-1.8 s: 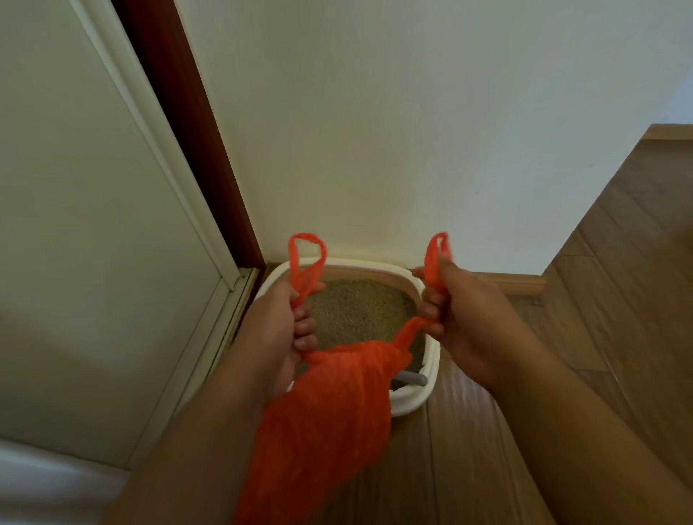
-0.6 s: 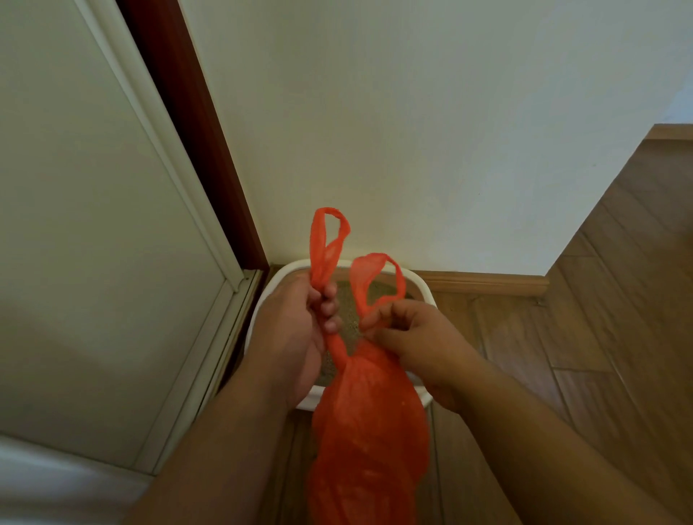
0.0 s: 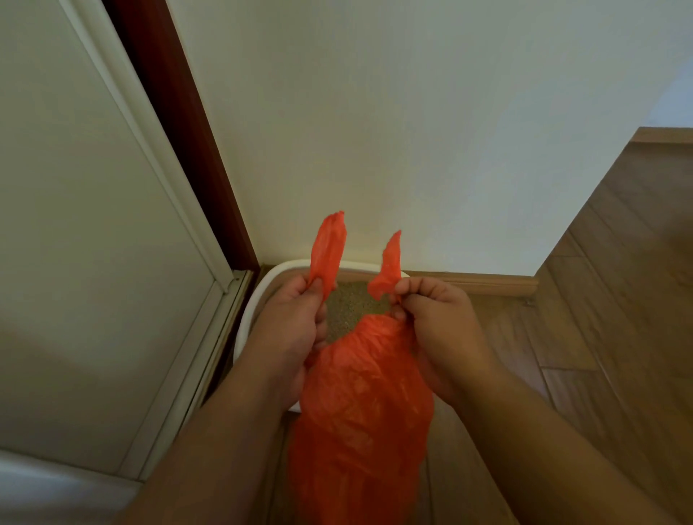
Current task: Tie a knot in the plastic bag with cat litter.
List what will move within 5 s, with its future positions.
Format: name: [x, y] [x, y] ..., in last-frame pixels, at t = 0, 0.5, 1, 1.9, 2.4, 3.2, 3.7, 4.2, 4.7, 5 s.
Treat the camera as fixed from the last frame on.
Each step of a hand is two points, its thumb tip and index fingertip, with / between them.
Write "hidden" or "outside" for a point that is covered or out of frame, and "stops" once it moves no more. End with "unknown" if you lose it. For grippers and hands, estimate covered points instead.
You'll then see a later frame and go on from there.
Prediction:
red plastic bag: [363, 411] [342, 406] [366, 425] [359, 423] [345, 420] [358, 411] [350, 416] [374, 406] [330, 389] [349, 402]
left hand: [317, 280]/[335, 283] [341, 272]/[353, 269] [382, 313]/[379, 297] [387, 309]/[376, 300] [365, 291]/[355, 283] [354, 288]/[344, 279] [343, 289]/[343, 274] [326, 275]/[342, 271] [303, 285]/[303, 273] [328, 298]/[328, 276]
right hand: [406, 306]/[390, 297] [374, 294]/[357, 293] [386, 267]/[356, 288] [382, 278]/[376, 291] [378, 277]/[364, 309] [365, 306]/[361, 286] [361, 317]/[358, 286] [378, 274]/[356, 279] [423, 271]/[404, 283] [415, 256]/[411, 252]

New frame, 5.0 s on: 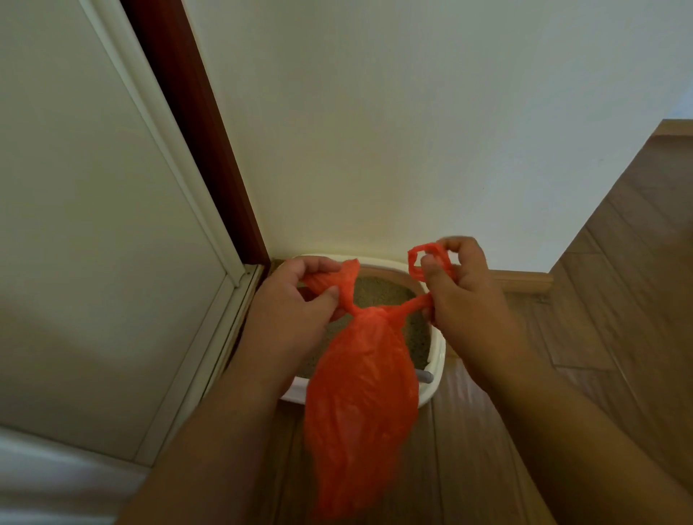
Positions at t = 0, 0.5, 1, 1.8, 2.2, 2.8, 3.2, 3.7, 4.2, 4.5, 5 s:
red plastic bag: [361, 395] [402, 400] [425, 412] [415, 393] [406, 400] [421, 398] [415, 412] [399, 405] [397, 419] [384, 405] [396, 377]
left hand: [340, 291]/[340, 269] [351, 289]/[367, 268] [436, 369]/[429, 304] [421, 352]/[373, 282] [390, 310]/[407, 300] [435, 354]/[393, 274] [423, 356]/[416, 300] [402, 331]/[408, 341] [406, 332]/[402, 346] [383, 312]/[392, 318] [420, 330]/[387, 260]
right hand: [429, 249]/[425, 245] [362, 297]/[356, 305] [385, 260]/[397, 289] [396, 270]/[373, 260] [365, 286]/[365, 287] [397, 258]/[389, 264] [396, 259]/[380, 257] [392, 258]/[377, 256] [390, 275]/[376, 277] [362, 291]/[355, 292] [396, 271]/[371, 255]

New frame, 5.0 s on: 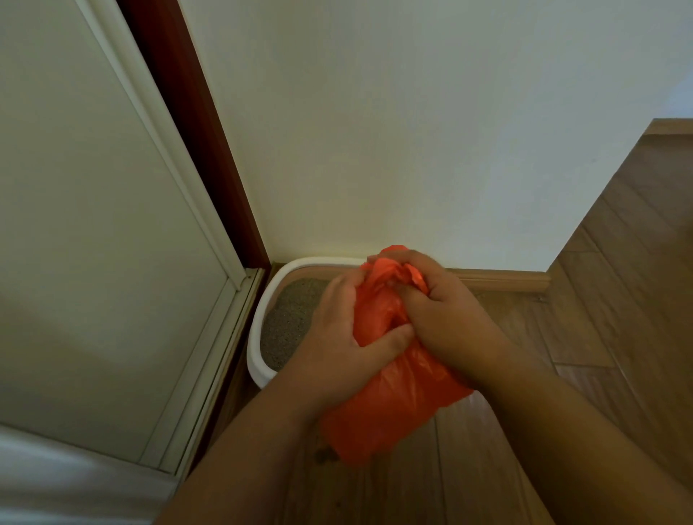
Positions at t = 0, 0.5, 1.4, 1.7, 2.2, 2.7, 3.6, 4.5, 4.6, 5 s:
red plastic bag: [395, 373] [401, 385] [389, 377] [391, 352] [372, 361] [362, 360] [368, 320] hidden hidden hidden
left hand: [418, 328]/[385, 260] [439, 356]/[382, 271] [390, 321]/[389, 296] [413, 378]/[348, 256] [371, 318]/[368, 303] [358, 326]/[350, 281] [355, 272]/[357, 246] unknown
right hand: [394, 271]/[370, 256] [390, 263]/[377, 268] [366, 296]/[360, 273] [380, 281]/[368, 269] [368, 308]/[369, 279] [346, 296]/[340, 273] [353, 254]/[361, 225] unknown

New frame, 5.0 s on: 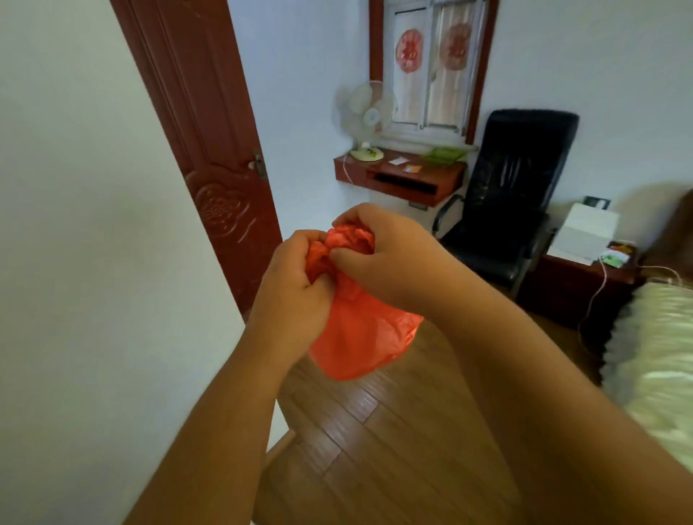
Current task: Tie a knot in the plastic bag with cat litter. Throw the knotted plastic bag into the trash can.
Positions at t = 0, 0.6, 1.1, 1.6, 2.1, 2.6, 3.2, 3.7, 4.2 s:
red plastic bag: [357, 319] [362, 396] [470, 410] [554, 352] [560, 271] [548, 224] [583, 199] [574, 205] [553, 256]
left hand: [329, 262]/[336, 239] [384, 336]/[395, 316] [484, 355]/[503, 339] [557, 314]/[575, 300] [566, 252]/[578, 241] [552, 216]/[560, 207] [582, 193]/[587, 187] [574, 200]/[580, 197] [548, 257]/[556, 251]
right hand: [332, 248]/[332, 223] [378, 325]/[398, 297] [486, 347]/[505, 323] [555, 308]/[567, 288] [564, 246]/[573, 234] [550, 206]/[558, 199] [580, 186]/[584, 181] [575, 194]/[580, 191] [558, 251]/[564, 245]

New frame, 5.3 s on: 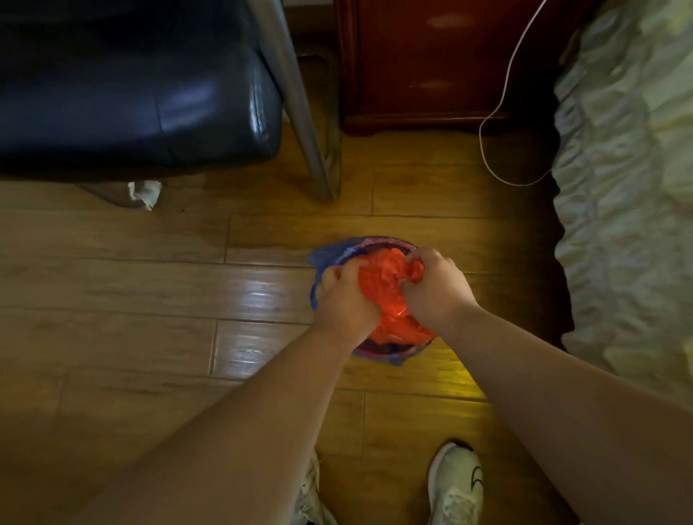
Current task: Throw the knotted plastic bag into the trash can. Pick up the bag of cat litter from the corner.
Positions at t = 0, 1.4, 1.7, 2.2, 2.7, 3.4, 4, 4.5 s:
left hand: [380, 302]/[366, 265] [383, 296]/[376, 284] [409, 232]/[368, 194] unknown
right hand: [407, 276]/[406, 254] [389, 291]/[389, 265] [414, 231]/[426, 196] unknown

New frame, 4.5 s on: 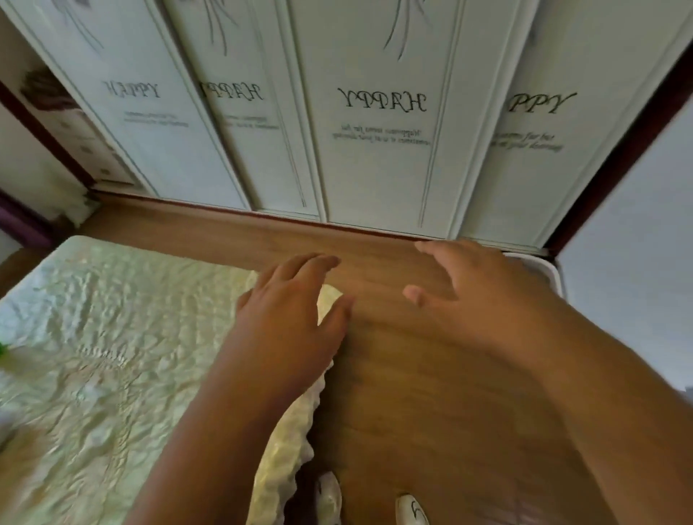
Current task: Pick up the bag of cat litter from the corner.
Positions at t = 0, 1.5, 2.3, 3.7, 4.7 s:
left hand: [355, 291]/[343, 252] [425, 101]/[420, 87] [370, 33]/[366, 27] [178, 36]/[161, 38] [70, 40]/[55, 43]
right hand: [403, 282]/[416, 230] [466, 108]/[481, 88] [393, 32]/[399, 23] [200, 36]/[189, 31] [81, 40]/[70, 37]

